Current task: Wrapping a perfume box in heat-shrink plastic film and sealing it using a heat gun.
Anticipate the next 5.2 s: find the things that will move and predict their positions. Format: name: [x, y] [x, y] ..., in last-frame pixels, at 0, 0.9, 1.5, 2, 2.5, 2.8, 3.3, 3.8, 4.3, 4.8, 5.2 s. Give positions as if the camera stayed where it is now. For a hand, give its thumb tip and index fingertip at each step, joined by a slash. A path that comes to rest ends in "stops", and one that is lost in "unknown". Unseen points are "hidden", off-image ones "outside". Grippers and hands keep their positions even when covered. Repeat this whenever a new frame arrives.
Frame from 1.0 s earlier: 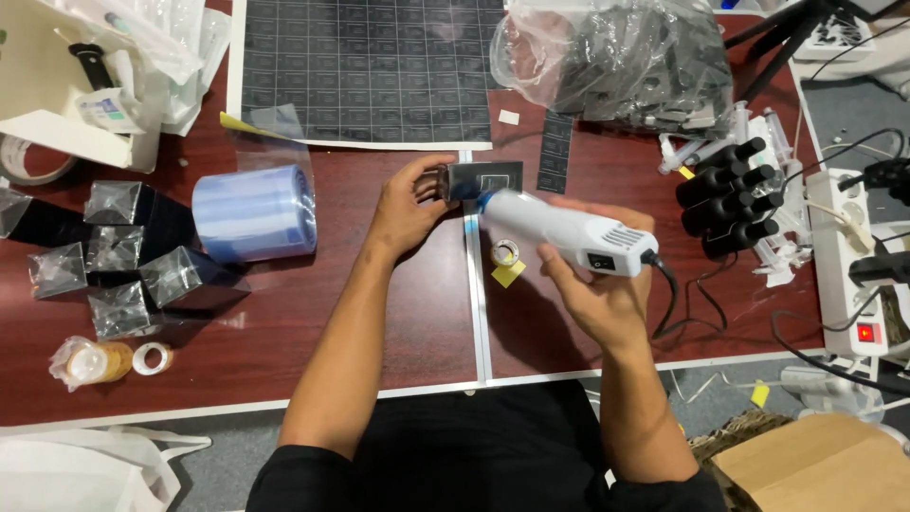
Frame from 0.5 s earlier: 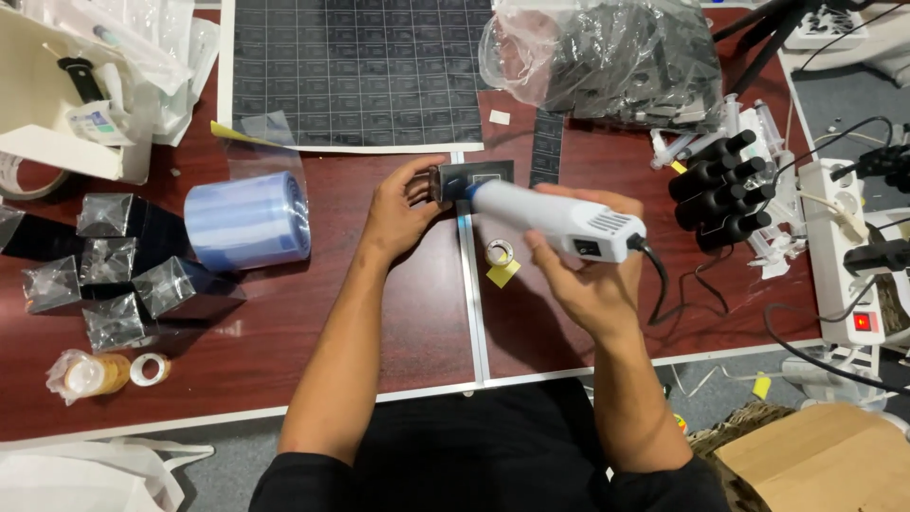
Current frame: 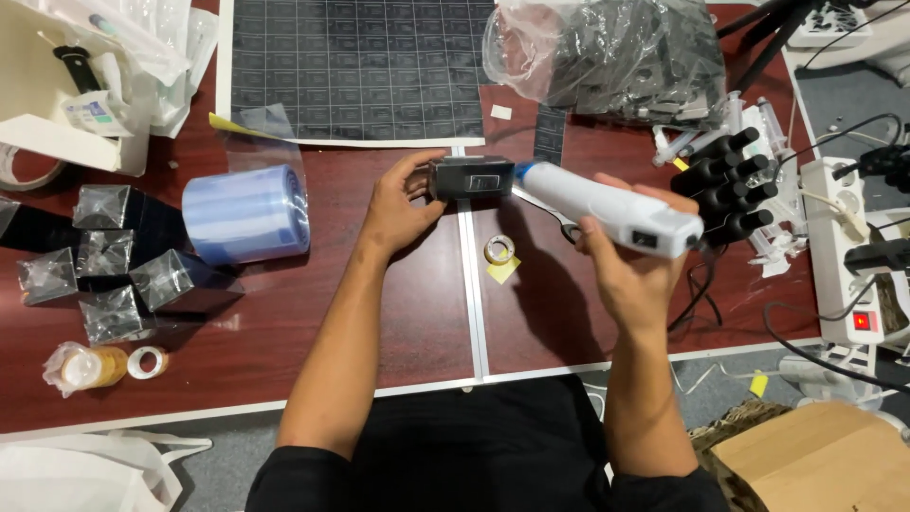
black perfume box in shrink film: [472, 178] [459, 183] [457, 178] [457, 171] [450, 185] [448, 183] [446, 174] [440, 165] [436, 162] [442, 172] [440, 171]
white heat gun with blue nozzle: [609, 208] [560, 213] [672, 195] [675, 203] [683, 218] [644, 244] [599, 237] [580, 248] [586, 230] [575, 200] [557, 209]
left hand: [448, 203]/[445, 152] [451, 207]/[452, 156] [437, 175]/[421, 139] [457, 186]/[441, 151] [445, 173]/[428, 151] [440, 170]/[415, 159] [413, 155]/[415, 139] [416, 152]/[401, 153] [410, 151]/[406, 144] stops
right hand: [582, 217]/[640, 190] [537, 226]/[599, 180] [678, 181]/[759, 180] [773, 217]/[729, 200] [802, 235]/[749, 206] [733, 273]/[723, 232] [638, 279]/[658, 236] [644, 258]/[664, 215] [637, 253]/[662, 204] [597, 227]/[619, 184] [592, 234]/[608, 186]

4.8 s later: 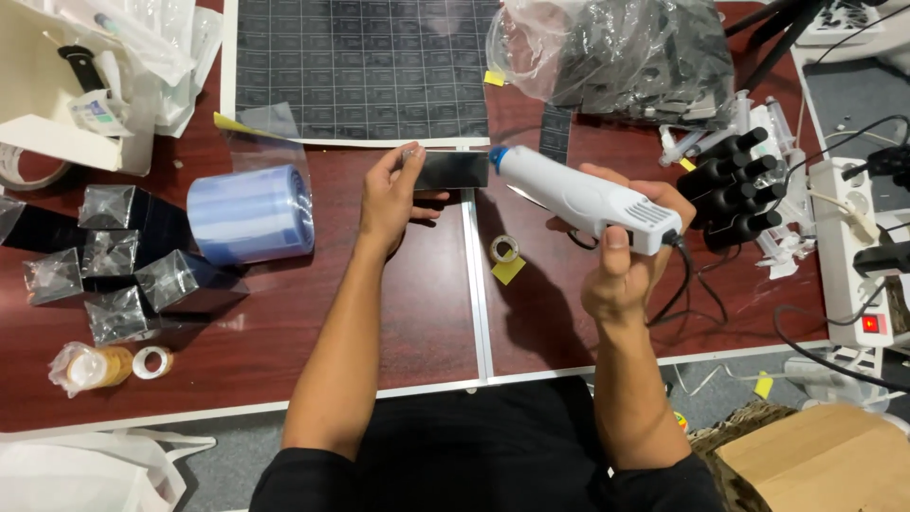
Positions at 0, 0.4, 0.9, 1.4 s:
black perfume box in shrink film: [448, 169] [445, 168] [454, 150] [447, 165]
white heat gun with blue nozzle: [584, 199] [566, 209] [692, 201] [670, 210]
left hand: [420, 147]/[418, 145] [418, 142]/[416, 139] [437, 163]/[421, 139] [464, 181]/[433, 154]
right hand: [608, 228]/[630, 183] [602, 234]/[618, 185] [776, 238]/[750, 219] [732, 254]/[702, 260]

